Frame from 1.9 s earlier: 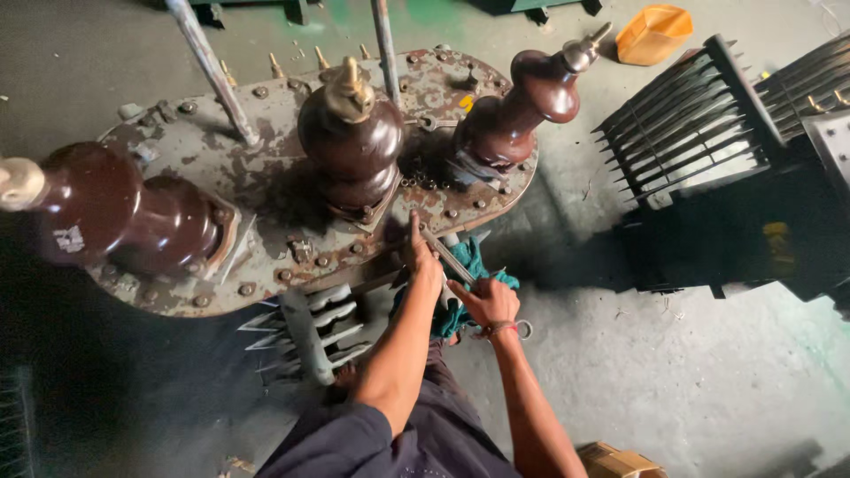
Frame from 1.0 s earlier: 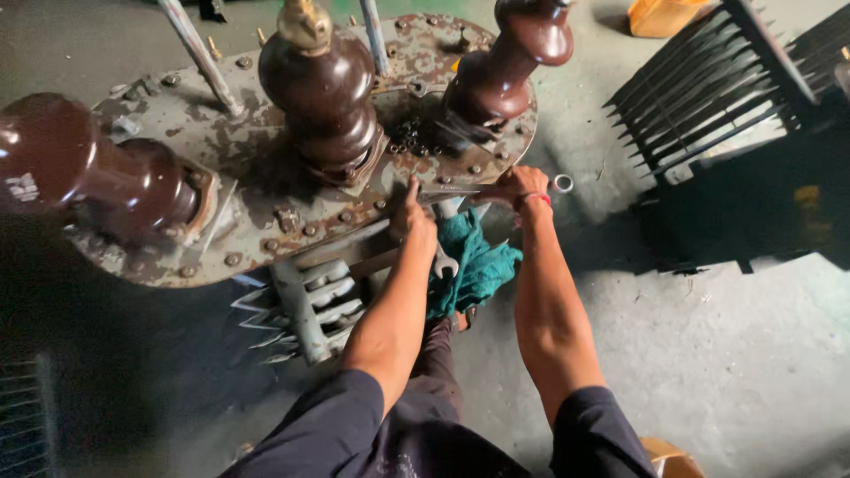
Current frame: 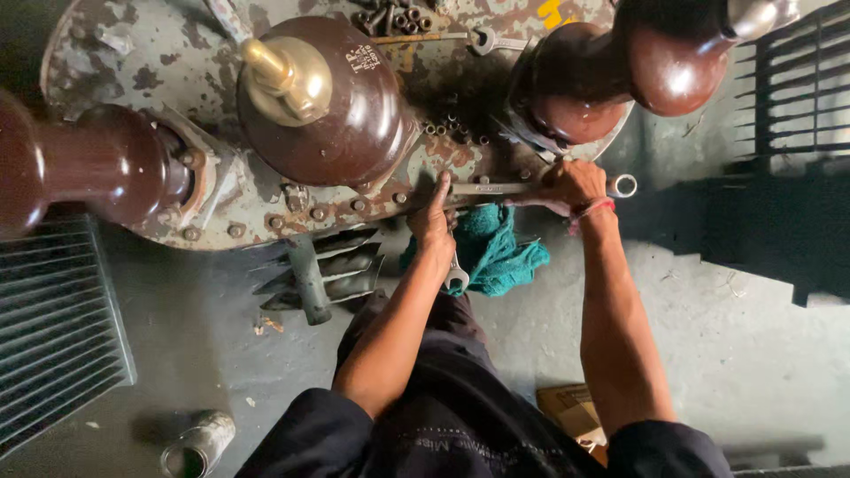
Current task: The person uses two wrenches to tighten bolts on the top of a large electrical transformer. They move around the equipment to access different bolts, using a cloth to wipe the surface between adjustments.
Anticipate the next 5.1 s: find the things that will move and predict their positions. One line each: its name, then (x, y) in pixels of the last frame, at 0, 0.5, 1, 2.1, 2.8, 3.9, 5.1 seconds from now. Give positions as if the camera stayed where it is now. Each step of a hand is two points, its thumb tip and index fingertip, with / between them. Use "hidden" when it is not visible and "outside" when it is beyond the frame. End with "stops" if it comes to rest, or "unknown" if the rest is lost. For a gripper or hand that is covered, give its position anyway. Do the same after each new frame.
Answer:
long silver ring wrench: (531, 189) (544, 172) (508, 233) (525, 195) (565, 190) (541, 223) (543, 248)
silver open-end wrench: (453, 255) (457, 264) (458, 265) (446, 264) (492, 222) (521, 233) (543, 250)
left hand: (447, 178)/(439, 185) (462, 133)/(451, 156) (444, 151)/(456, 152) (454, 114)/(455, 133) (457, 165)/(469, 164) (520, 212)/(524, 221) (425, 131)/(409, 116)
right hand: (515, 209)/(556, 208) (515, 178)/(562, 181) (487, 237)/(528, 247) (500, 204)/(538, 204) (548, 207)/(576, 214) (531, 250)/(555, 252) (531, 265)/(557, 268)

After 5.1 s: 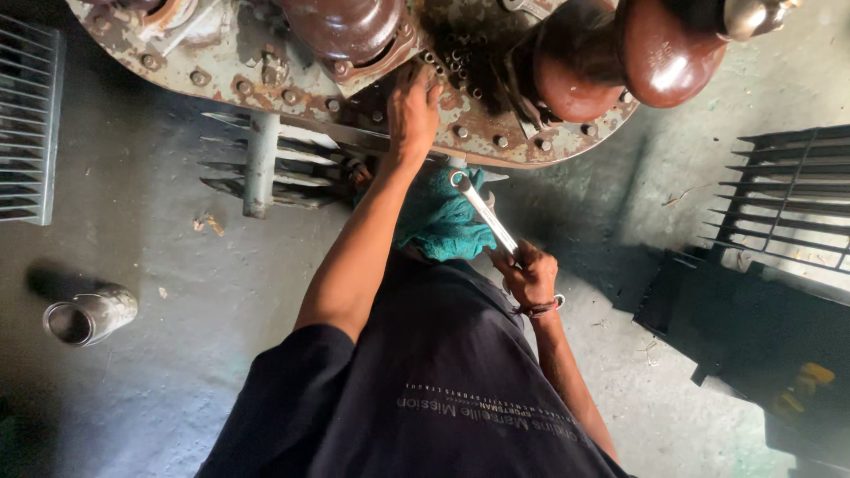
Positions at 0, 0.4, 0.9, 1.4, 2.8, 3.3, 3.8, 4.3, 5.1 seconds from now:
long silver ring wrench: (506, 240) (504, 246) (501, 248) (497, 251) (521, 253) (519, 254) (507, 257) stops
left hand: (440, 84)/(430, 62) (437, 77)/(424, 55) (475, 152)/(471, 161) (467, 198)/(474, 192) (465, 151)/(463, 146) (460, 146)/(457, 133) (443, 145)/(446, 130) (444, 131)/(452, 136) (437, 134)/(452, 131)
right hand: (489, 251)/(512, 264) (491, 258)/(512, 269) (490, 257)/(515, 269) (493, 260)/(515, 269) (514, 265)/(529, 270) (516, 268)/(532, 272) (507, 270)/(515, 266) stops

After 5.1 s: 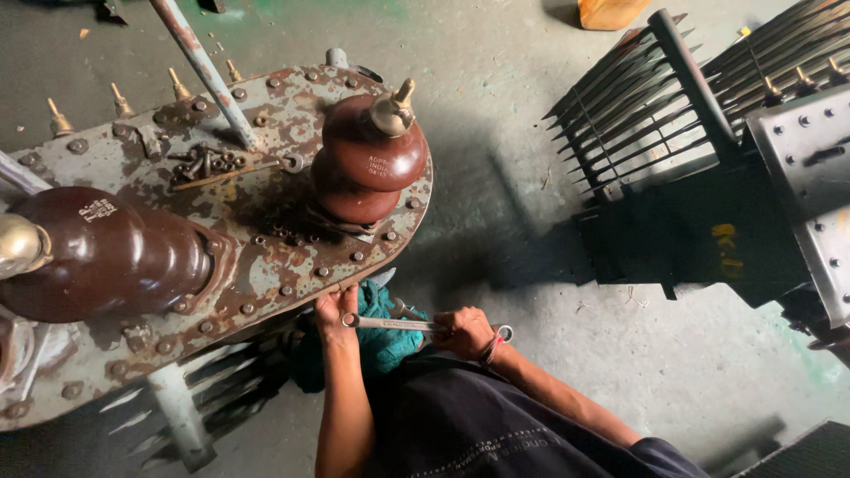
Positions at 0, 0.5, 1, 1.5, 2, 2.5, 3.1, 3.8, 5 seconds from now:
long silver ring wrench: (426, 327) (427, 327) (428, 326) (434, 324) (433, 323) (433, 322) (448, 320) (433, 319) (407, 312)
silver open-end wrench: (408, 313) (408, 313) (408, 313) (408, 313) (408, 313) (408, 313) (408, 313) (408, 313) (360, 326)
left hand: (313, 276)/(324, 264) (315, 271)/(324, 260) (321, 271)/(331, 262) (315, 269)/(323, 265) (314, 268)/(321, 260) (321, 266)/(330, 252) (324, 269)/(324, 257) (332, 266)/(334, 263) (351, 286)/(354, 283)
right hand: (436, 337)/(441, 329) (434, 338)/(442, 330) (436, 339)/(442, 328) (442, 336)/(446, 327) (443, 334)/(450, 327) (440, 335)/(450, 327) (449, 335)/(464, 327) (430, 335)/(450, 329) (406, 340)/(422, 332)

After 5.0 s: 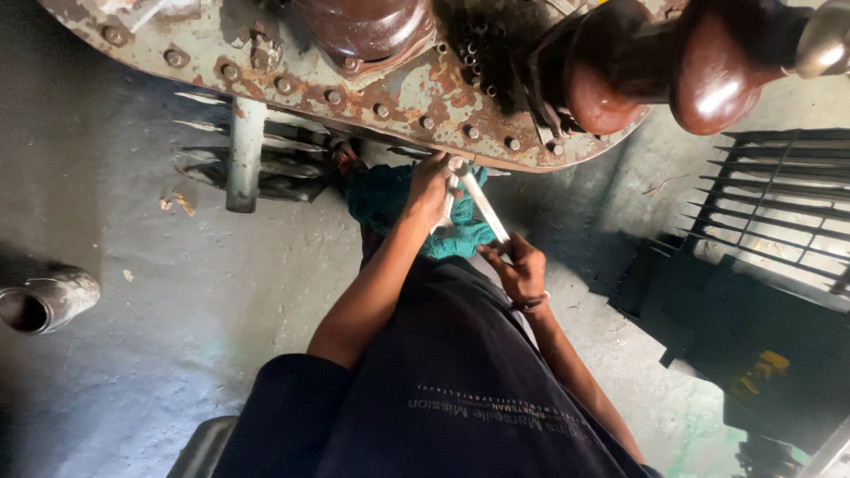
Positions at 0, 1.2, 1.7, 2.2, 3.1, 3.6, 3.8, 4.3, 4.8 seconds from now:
long silver ring wrench: (497, 227) (500, 196) (518, 201) (559, 174) (494, 200) (553, 189) (494, 198) (545, 196) (541, 199)
silver open-end wrench: (448, 206) (471, 198) (480, 211) (488, 207) stops
left hand: (458, 159)/(462, 158) (468, 117)/(444, 116) (482, 124)/(458, 120) (494, 111)/(469, 113) (489, 105)/(465, 104) (487, 106)/(465, 97) (495, 111)/(464, 103) (492, 108)/(472, 103) (490, 98)/(475, 114)
right hand: (478, 249)/(495, 253) (523, 190)/(522, 210) (514, 206)/(523, 216) (537, 174)/(548, 180) (496, 200)/(505, 191) (503, 198)/(506, 173) (509, 187)/(516, 156) (503, 185)/(512, 192) (519, 185)/(531, 168)

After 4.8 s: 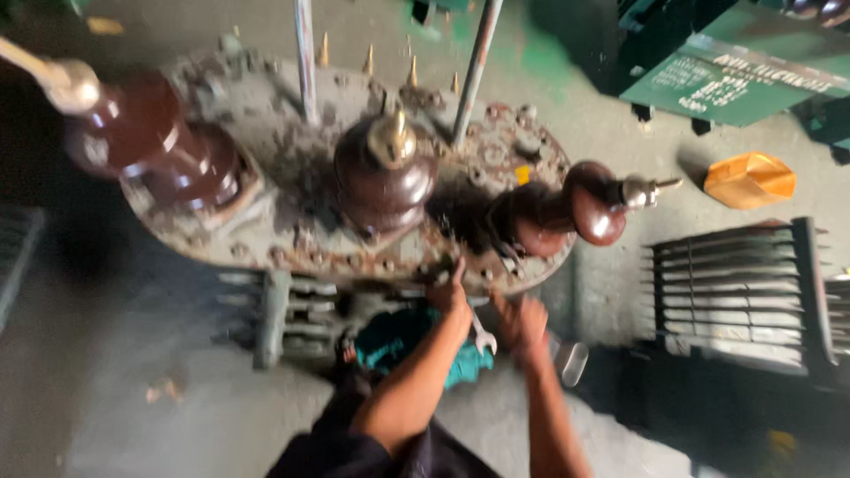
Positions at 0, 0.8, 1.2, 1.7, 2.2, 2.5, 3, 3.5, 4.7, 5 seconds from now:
long silver ring wrench: (515, 319) (476, 324) (473, 320) (506, 326) (521, 307) (528, 281) (487, 329) (489, 320) (527, 288) (502, 302)
left hand: (458, 249)/(448, 262) (460, 252)/(445, 268) (456, 251)/(442, 254) (451, 254)/(437, 261) (444, 259)/(439, 267) (464, 257)/(441, 257) (461, 244)/(439, 239) (447, 251)/(432, 245) (448, 244)/(434, 244) (461, 252)/(444, 256)
right hand: (495, 310)/(500, 295) (493, 310)/(496, 293) (488, 313)/(493, 302) (499, 329)/(502, 322) (502, 299)/(518, 320) (502, 282)/(529, 296) (495, 313)/(499, 327) (497, 317)/(503, 329) (507, 299)/(517, 298) (491, 318)/(514, 318)

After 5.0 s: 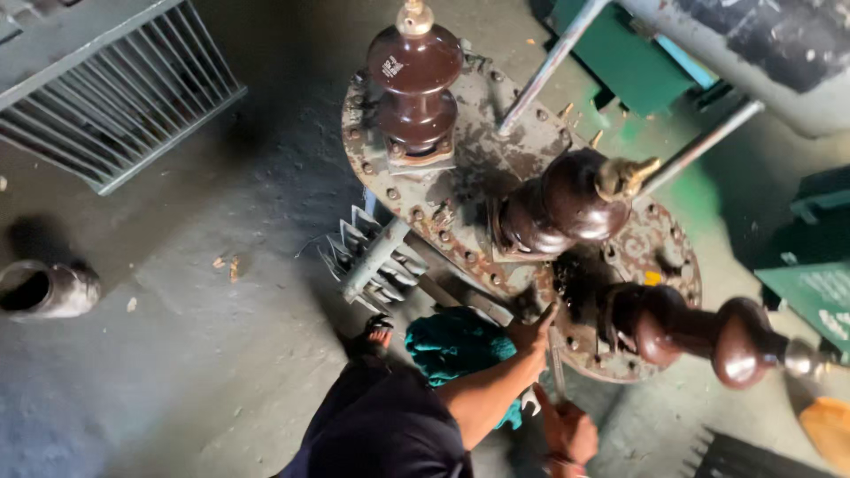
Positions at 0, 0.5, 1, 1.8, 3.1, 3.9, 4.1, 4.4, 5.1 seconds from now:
long silver ring wrench: (559, 385) (601, 372) (565, 406) (579, 404) (592, 376) (576, 391) (574, 376) (572, 381) (539, 397)
silver open-end wrench: (530, 396) (521, 389) (534, 399) (530, 400) (511, 386) (500, 388) (487, 388) (487, 378) (503, 375)
left hand: (556, 316)/(533, 311) (553, 311)/(525, 304) (560, 315)/(539, 303) (554, 312)/(537, 302) (546, 307)/(530, 308) (531, 323)/(518, 315) (521, 322)/(509, 316) (520, 309)/(510, 318) (535, 300)/(535, 314)
right hand: (542, 393)/(560, 407) (582, 367)/(577, 359) (560, 405)/(567, 402) (570, 412)/(575, 409) (583, 366)/(606, 385) (558, 391)/(586, 427) (558, 384)/(589, 401) (556, 381)/(581, 402) (525, 385)/(536, 414)

